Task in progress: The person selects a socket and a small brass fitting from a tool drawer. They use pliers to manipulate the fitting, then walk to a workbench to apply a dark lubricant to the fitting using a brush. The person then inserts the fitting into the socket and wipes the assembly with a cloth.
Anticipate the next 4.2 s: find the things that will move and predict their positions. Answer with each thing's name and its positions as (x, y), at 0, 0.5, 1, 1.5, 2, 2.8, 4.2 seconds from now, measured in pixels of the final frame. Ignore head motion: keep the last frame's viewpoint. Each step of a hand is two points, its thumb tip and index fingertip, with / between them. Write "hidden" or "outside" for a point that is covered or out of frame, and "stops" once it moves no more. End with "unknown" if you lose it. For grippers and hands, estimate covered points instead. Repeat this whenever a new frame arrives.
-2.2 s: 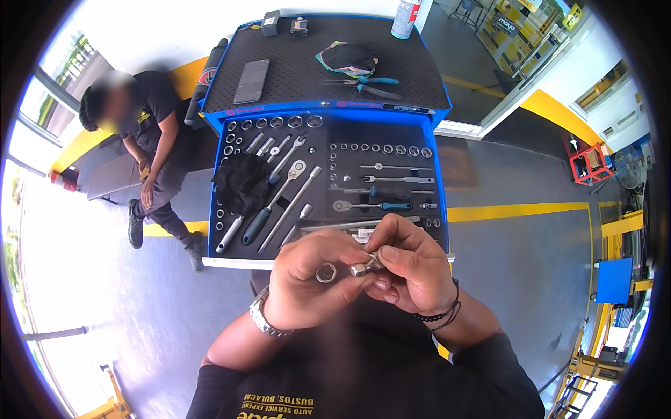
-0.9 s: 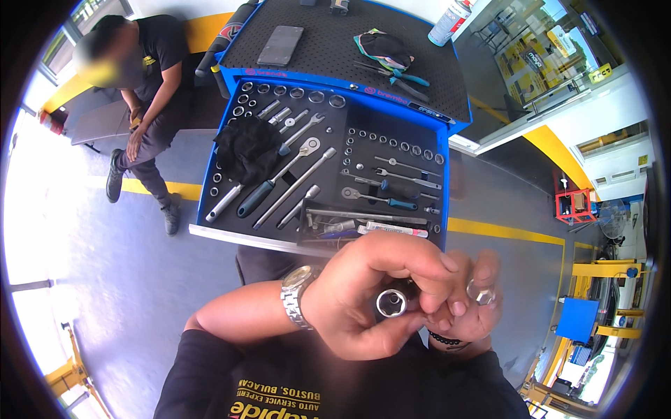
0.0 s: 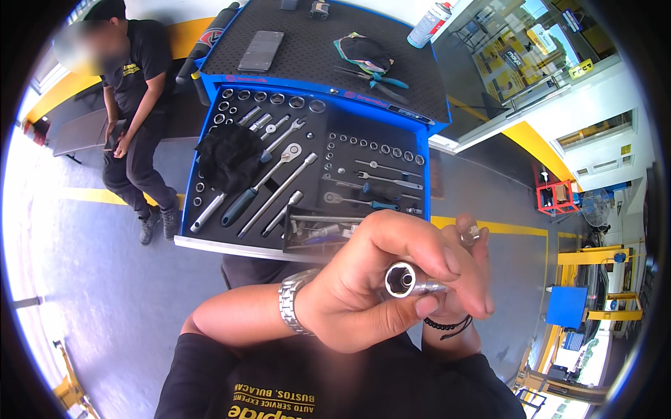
chrome deep socket: (405, 281) (436, 307) (434, 299) (391, 288) (377, 287) (309, 267) (351, 316)
small ball-headed metal fitting: (472, 235) (460, 225) (441, 223) (466, 244) (422, 279) (355, 257) (385, 309)
blue tool drawer: (308, 175) (308, 175) (308, 175) (308, 175) (308, 175) (317, 182) (371, 233)
left hand: (437, 300)/(449, 258) (447, 294)/(488, 276) (452, 318)/(485, 279) (434, 298)/(445, 267) (407, 287)/(420, 263) (347, 265)/(346, 247) (378, 314)/(391, 301)
right hand: (483, 231)/(463, 219) (463, 218)/(449, 211) (452, 219)/(431, 222) (484, 249)/(469, 230) (406, 293)/(425, 261) (379, 263)/(390, 253) (397, 321)/(389, 299)

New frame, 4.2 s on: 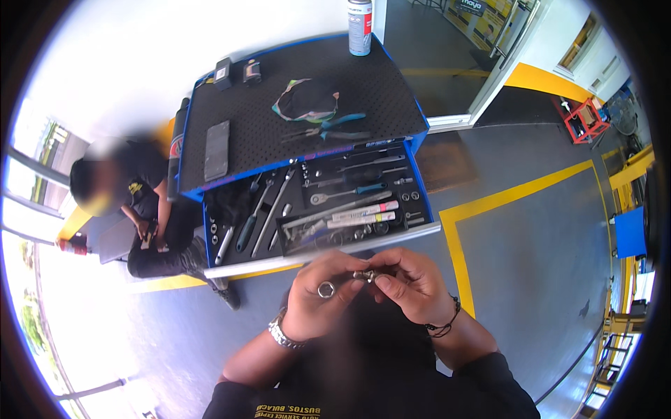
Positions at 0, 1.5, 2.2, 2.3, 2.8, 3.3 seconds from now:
chrome deep socket: (326, 290) (617, 230) hidden hidden hidden hidden
small ball-headed metal fitting: (364, 275) (617, 247) (628, 264) (631, 259) hidden hidden
left hand: (361, 284)/(364, 264) (618, 246)/(620, 245) (626, 266)/(626, 269) (630, 261)/(630, 264) (632, 243)/(633, 243) (638, 274)/(639, 277)
right hand: (380, 285)/(368, 265) (610, 253)/(620, 249) (626, 265)/(632, 261) (630, 262)/(635, 257) (635, 243)/(637, 240) (641, 272)/(642, 272)

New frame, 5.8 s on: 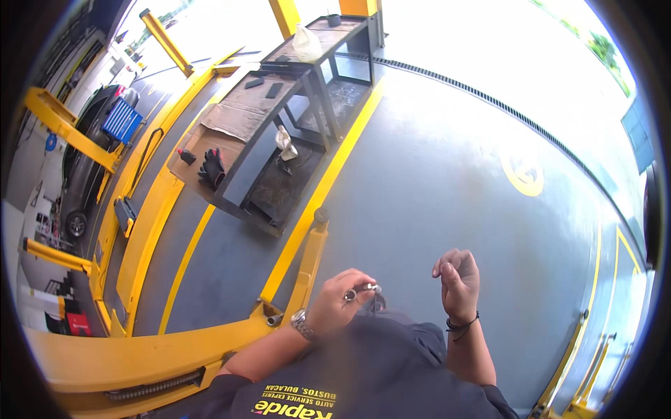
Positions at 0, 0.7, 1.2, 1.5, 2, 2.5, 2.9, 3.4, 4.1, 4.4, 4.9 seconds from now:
chrome deep socket: (349, 295) (356, 61) (361, 29) (336, 27) (333, 10) (339, 7) (345, 2) (346, 4) stops
small ball-headed metal fitting: (369, 287) (365, 58) (367, 26) (342, 26) (337, 11) (342, 9) (345, 4) (347, 6) stops
small red grease cup: hidden hidden hidden (334, 12) (334, 12) (334, 12) (334, 15) (346, 8) (347, 20) stops
flat dark applicator strip: hidden hidden hidden (331, 7) (331, 7) (331, 7) (332, 12) (351, 5) (352, 21) stops
left hand: (372, 292)/(370, 285) (368, 57)/(367, 58) (371, 24)/(369, 25) (342, 25)/(341, 27) (338, 10)/(335, 12) (342, 8)/(340, 10) (347, 3)/(343, 4) (349, 5)/(346, 6) stops
right hand: (446, 264)/(452, 270) (483, 201)/(485, 204) (433, 75)/(436, 78) (380, 19)/(383, 19) (344, 27)/(345, 16) (343, 26)/(342, 23) (337, 25)/(332, 17) (352, 18)/(344, 9) (354, 24)/(349, 19) (349, 23)/(347, 22) (349, 23)/(346, 21)

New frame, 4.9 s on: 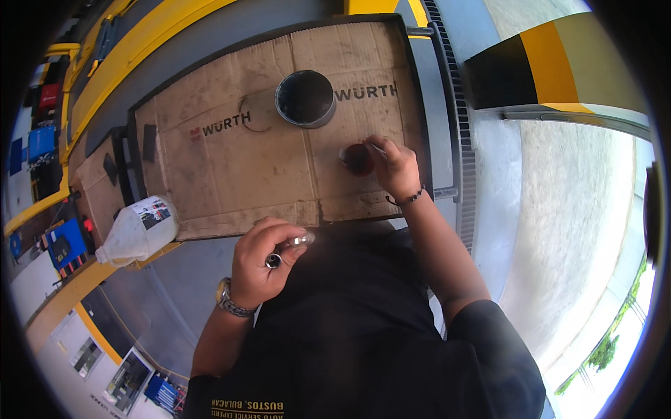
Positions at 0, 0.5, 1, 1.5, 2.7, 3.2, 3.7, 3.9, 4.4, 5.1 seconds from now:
chrome deep socket: (274, 260) (277, 256) (281, 257) (278, 257) (284, 282) (277, 289) (250, 277) (251, 280) (263, 306) (269, 299)
small ball-headed metal fitting: (302, 240) (309, 233) (311, 235) (307, 236) (293, 249) (288, 254) (293, 279) (290, 276) (304, 303) (307, 304)
flat dark applicator strip: (374, 151) (382, 169) (381, 156) (373, 147) stops
left hand: (305, 245)/(299, 232) (312, 238)/(306, 224) (314, 241)/(308, 227) (312, 244)/(303, 229) (296, 257)/(288, 243) (295, 261)/(282, 246) (289, 288)/(295, 262) (293, 291)/(300, 260) (325, 336)/(278, 303) (330, 330)/(281, 304)
right hand: (370, 149)/(370, 140) (379, 181)/(390, 166) (386, 158)/(397, 159) (367, 198)/(376, 176) (357, 176)/(358, 160) (365, 186)/(367, 162) (437, 293)/(373, 245) (444, 312)/(365, 268) (390, 342)/(333, 308) (365, 303)/(329, 295)

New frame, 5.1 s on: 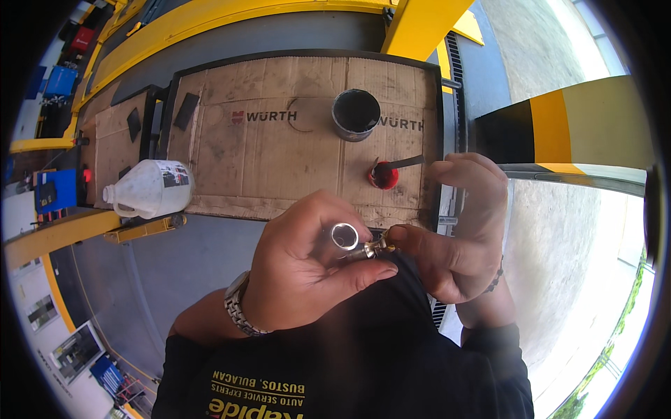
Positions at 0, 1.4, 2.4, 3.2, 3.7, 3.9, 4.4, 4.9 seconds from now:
chrome deep socket: (341, 240) (324, 214) (326, 220) (324, 224) (325, 215) (329, 214) (336, 210) (337, 215)
small ball-headed metal fitting: (377, 246) (377, 218) (385, 222) (387, 227) (387, 221) (390, 219) (383, 215) (386, 224)
left hand: (385, 279)/(360, 239) (365, 242)/(352, 210) (374, 237)/(360, 219) (364, 242)/(356, 223) (358, 226)/(356, 218) (364, 231)/(365, 211) (349, 218)/(373, 199) (357, 224)/(372, 211)
right hand: (421, 251)/(402, 235) (450, 301)/(399, 202) (411, 295)/(415, 202) (444, 328)/(416, 221) (425, 308)/(414, 218) (422, 306)/(409, 221) (413, 282)/(400, 208) (428, 288)/(406, 195)

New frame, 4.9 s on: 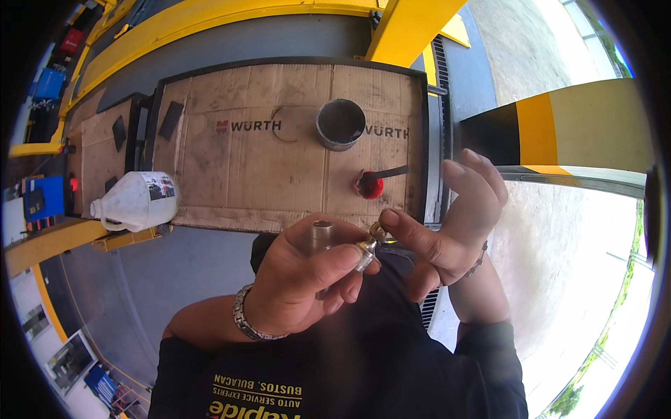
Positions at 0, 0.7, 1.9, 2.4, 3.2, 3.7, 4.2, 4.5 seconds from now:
chrome deep socket: (322, 238) (324, 241) (341, 253) (324, 255) (338, 266) (337, 257) (339, 271) (353, 316)
small ball-headed metal fitting: (370, 245) (371, 255) (378, 250) (377, 255) (390, 267) (380, 266) (391, 270) (401, 279)
left hand: (342, 247)/(357, 232) (347, 256)/(359, 238) (339, 242)/(376, 234) (361, 275)/(363, 240) (382, 291)/(376, 258) (378, 276)/(374, 254) (382, 292)/(378, 264) (385, 299)/(383, 285)
right hand: (412, 307)/(390, 217) (477, 255)/(385, 196) (446, 311)/(387, 232) (511, 282)/(415, 238) (525, 247)/(400, 238) (489, 312)/(398, 251) (518, 261)/(409, 228) (522, 273)/(404, 262)

